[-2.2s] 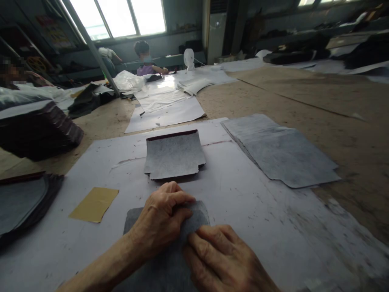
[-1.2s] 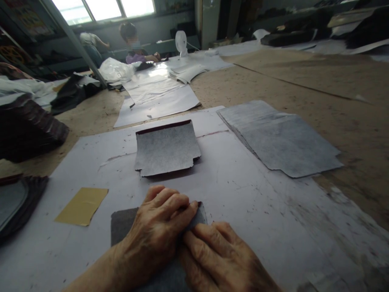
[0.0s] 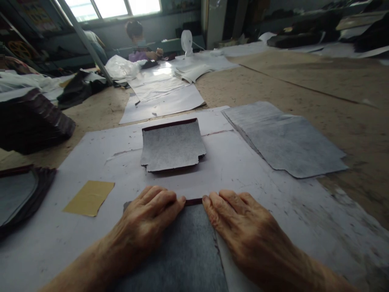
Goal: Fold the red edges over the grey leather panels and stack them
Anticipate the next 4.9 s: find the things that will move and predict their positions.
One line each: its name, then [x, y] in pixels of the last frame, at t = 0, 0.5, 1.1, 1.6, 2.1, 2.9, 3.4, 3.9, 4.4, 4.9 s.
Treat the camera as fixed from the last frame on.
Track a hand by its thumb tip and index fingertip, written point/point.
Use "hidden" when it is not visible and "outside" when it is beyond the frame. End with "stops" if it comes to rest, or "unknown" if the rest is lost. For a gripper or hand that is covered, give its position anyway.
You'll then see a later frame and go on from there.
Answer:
grey leather panel with red edge: [173, 255] [170, 253] [169, 254] [160, 257] [160, 252] [149, 248] [147, 246] [148, 243] [153, 245] [151, 249]
left hand: [171, 208]/[189, 201] [175, 210]/[189, 204] [176, 211]/[186, 211] [149, 211]/[169, 206] [152, 215]/[165, 211] [131, 216]/[147, 211] [115, 217]/[132, 210] [105, 217]/[125, 210] [105, 255]/[124, 229] [105, 253]/[124, 230]
right hand: [223, 217]/[202, 202] [227, 209]/[200, 202] [201, 210]/[187, 209] [194, 214]/[180, 201] unknown

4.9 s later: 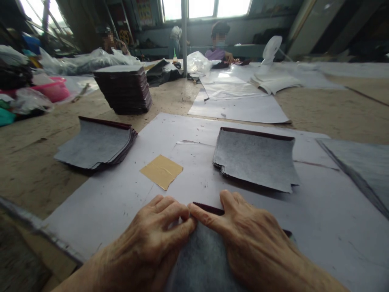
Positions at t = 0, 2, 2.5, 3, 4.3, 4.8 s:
grey leather panel with red edge: [231, 266] [189, 253] [228, 248] [319, 238] [267, 164] [261, 159]
left hand: [180, 237]/[200, 225] [193, 251]/[188, 247] unknown

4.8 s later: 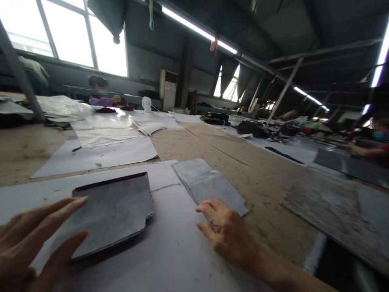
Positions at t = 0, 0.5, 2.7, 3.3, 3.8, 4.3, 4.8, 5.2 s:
right hand: [201, 223]/[193, 214] [212, 202]/[212, 206] unknown

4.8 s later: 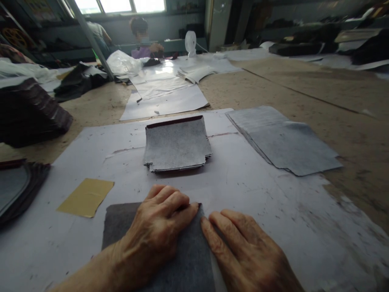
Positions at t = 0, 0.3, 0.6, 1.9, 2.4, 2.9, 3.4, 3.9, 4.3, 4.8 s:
grey leather panel with red edge: [158, 258] [157, 259] [158, 259] [154, 262] [147, 263] [143, 262] [137, 257] [141, 253] [141, 252] [143, 249]
left hand: [188, 210]/[202, 208] [189, 212]/[202, 209] [188, 211]/[202, 210] [164, 216]/[177, 207] [155, 215]/[171, 207] [138, 216]/[157, 209] [120, 213]/[140, 206] [124, 219]/[141, 209] [107, 217]/[127, 207] [94, 234]/[121, 217]
right hand: [228, 243]/[202, 226] [229, 243]/[204, 224] [224, 227]/[201, 210] [230, 191]/[214, 195] [186, 224]/[174, 217] [178, 224]/[167, 214] [165, 222]/[149, 211] [154, 220]/[145, 218] [146, 220]/[141, 220] [156, 222]/[131, 211]

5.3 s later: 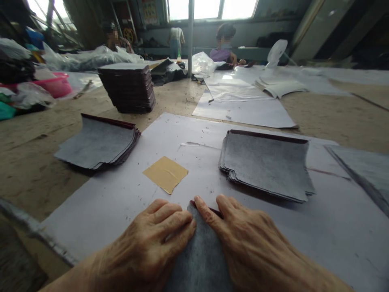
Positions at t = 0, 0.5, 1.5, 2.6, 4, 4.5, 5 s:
grey leather panel with red edge: [226, 264] [228, 270] [236, 286] [292, 265] [254, 163] hidden hidden
stack of folded grey panels: [266, 166] [266, 166] [266, 166] [266, 166] [266, 166] [256, 173] [224, 165]
left hand: [180, 244]/[200, 229] [179, 244]/[205, 228] [183, 243]/[204, 232] [231, 198]/[229, 195] [242, 139]/[235, 131] [255, 166]/[308, 91] [188, 145]/[189, 127]
right hand: [233, 241]/[199, 202] [233, 241]/[194, 200] [232, 217]/[229, 219] [348, 225]/[368, 248] unknown

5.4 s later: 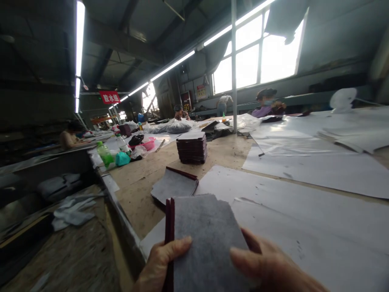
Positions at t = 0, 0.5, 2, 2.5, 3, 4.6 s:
stack of folded grey panels: [204, 243] [166, 182] [177, 181] stops
left hand: [191, 237]/[196, 244] [159, 191]/[162, 191] unknown
right hand: [238, 247]/[210, 221] [183, 173]/[185, 173] [304, 273]/[280, 247] unknown

